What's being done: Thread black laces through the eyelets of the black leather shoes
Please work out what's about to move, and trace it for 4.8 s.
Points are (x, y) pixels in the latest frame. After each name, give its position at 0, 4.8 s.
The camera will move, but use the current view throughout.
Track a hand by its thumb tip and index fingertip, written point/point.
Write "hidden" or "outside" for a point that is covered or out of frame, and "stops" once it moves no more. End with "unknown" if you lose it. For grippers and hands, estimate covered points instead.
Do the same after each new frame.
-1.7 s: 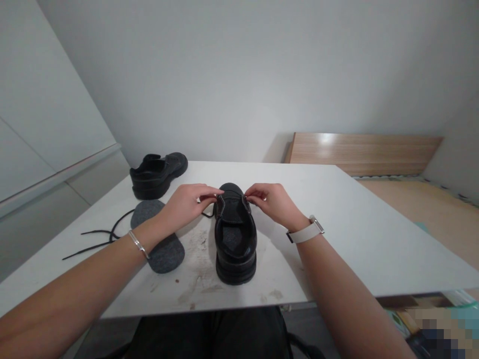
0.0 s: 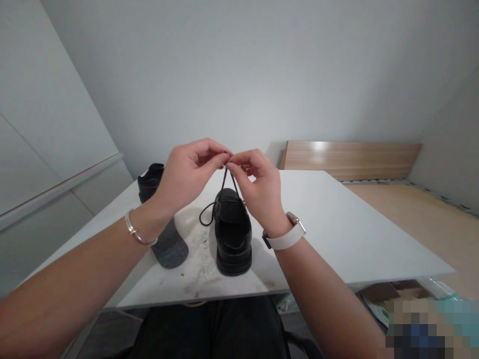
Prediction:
black shoelace: (224, 186) (218, 112)
left hand: (230, 158)/(232, 160) (229, 174)/(219, 142)

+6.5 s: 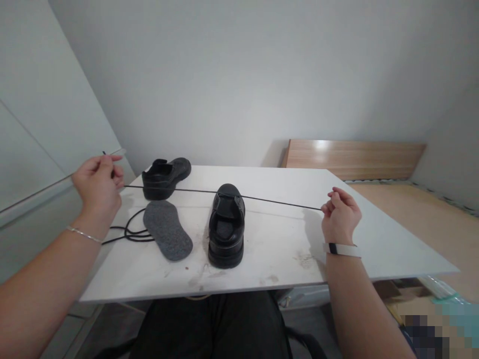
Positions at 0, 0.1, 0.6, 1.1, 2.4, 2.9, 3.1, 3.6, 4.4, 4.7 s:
left hand: (115, 158)/(121, 158) (123, 157)/(124, 155) (205, 181)/(206, 184) (213, 197)/(214, 199) (216, 197)/(217, 201) (227, 202)/(226, 195) (219, 199)/(223, 201) (216, 198)/(218, 203) (222, 191)/(223, 195) (214, 138)/(212, 139)
right hand: (330, 192)/(333, 189) (327, 187)/(329, 185) (245, 189)/(245, 190) (240, 198)/(240, 200) (243, 198)/(241, 201) (244, 198)/(241, 201) (244, 198)/(239, 201) (234, 205)/(233, 205) (231, 193)/(229, 193) (240, 145)/(239, 143)

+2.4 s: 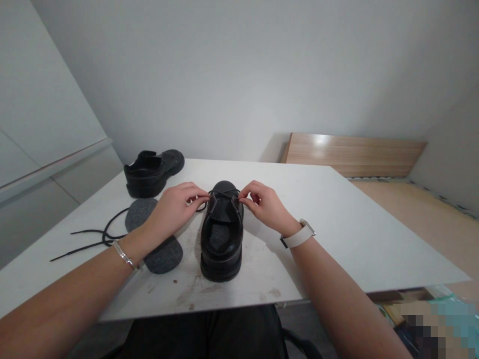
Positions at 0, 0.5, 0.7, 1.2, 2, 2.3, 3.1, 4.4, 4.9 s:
black shoelace: (225, 194) (228, 194) (227, 194) (233, 190) (226, 193) (220, 196) (207, 185) (222, 196) (222, 196)
left hand: (210, 198)/(212, 201) (223, 205)/(222, 195) (214, 201)/(219, 202) (211, 199)/(213, 204) (218, 191)/(218, 196) (205, 125)/(203, 127) (217, 123)/(216, 115) (138, 160)/(138, 159) (189, 190)/(198, 192)
right hand: (242, 199)/(240, 202) (243, 199)/(239, 203) (243, 199)/(237, 202) (232, 208)/(230, 208) (228, 194)/(226, 193) (242, 136)/(241, 134) (223, 119)/(217, 108) (310, 180)/(312, 183) (252, 200)/(249, 198)

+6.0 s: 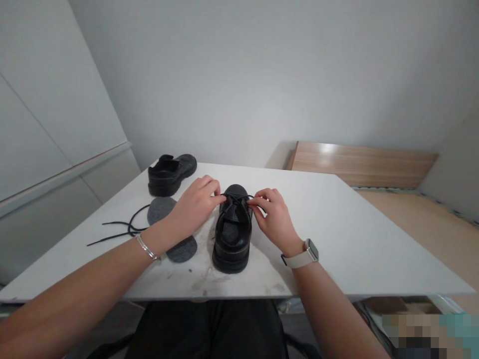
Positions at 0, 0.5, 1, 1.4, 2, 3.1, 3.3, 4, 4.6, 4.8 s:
black shoelace: (237, 198) (238, 199) (238, 199) (235, 201) (237, 198) (241, 188) (239, 189) (237, 201) stops
left hand: (224, 200)/(222, 203) (224, 200)/(223, 203) (228, 202)/(232, 198) (224, 207)/(229, 208) (227, 202)/(228, 206) (245, 162)/(243, 160) (242, 166)/(239, 160) (199, 170)/(199, 167) (220, 203)/(224, 207) (223, 205)/(226, 208)
right hand: (253, 204)/(247, 205) (253, 205)/(247, 207) (251, 208)/(243, 203) (247, 209)/(240, 208) (242, 205)/(238, 209) (243, 161)/(248, 150) (238, 165)/(236, 166) (291, 177)/(293, 189) (255, 208)/(253, 209) (252, 206)/(249, 208)

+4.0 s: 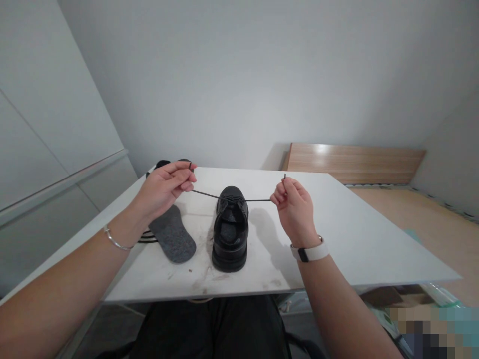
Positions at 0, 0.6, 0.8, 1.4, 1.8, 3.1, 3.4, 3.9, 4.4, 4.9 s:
left hand: (195, 172)/(195, 170) (216, 204)/(221, 207) (219, 205)/(223, 208) (221, 205)/(225, 208) (223, 208)/(230, 207) (232, 175)/(229, 178) (234, 189)/(239, 185) (231, 195)/(235, 197) (224, 192)/(222, 194) (222, 187)/(218, 189)
right hand: (281, 176)/(284, 187) (250, 207)/(248, 208) (247, 205)/(245, 207) (249, 204)/(245, 208) (242, 204)/(238, 209) (224, 174)/(222, 172) (224, 179)/(222, 177) (228, 192)/(223, 195) (238, 192)/(239, 195) (248, 185)/(248, 189)

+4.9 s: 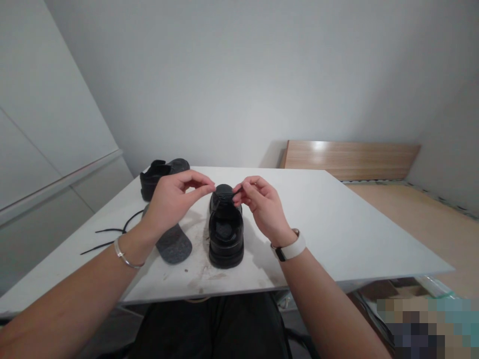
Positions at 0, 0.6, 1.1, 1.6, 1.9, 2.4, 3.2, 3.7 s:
black leather shoe: (226, 228) (226, 228) (226, 228) (226, 228) (226, 228) (226, 228) (232, 217) (286, 197)
black shoelace: (225, 196) (224, 191) (225, 201) (228, 203) (230, 202) (226, 204) (286, 183) (286, 183)
left hand: (216, 186)/(212, 187) (228, 197)/(226, 199) (233, 201)/(233, 203) (224, 200)/(231, 202) (226, 198)/(230, 203) (218, 201)/(224, 208) (161, 186)/(155, 175) (161, 182)/(157, 181)
right hand: (242, 183)/(243, 187) (224, 188)/(225, 184) (226, 193)/(222, 192) (231, 195)/(222, 198) (229, 197)/(223, 200) (233, 202)/(232, 199) (237, 237)/(240, 241) (290, 207)/(289, 206)

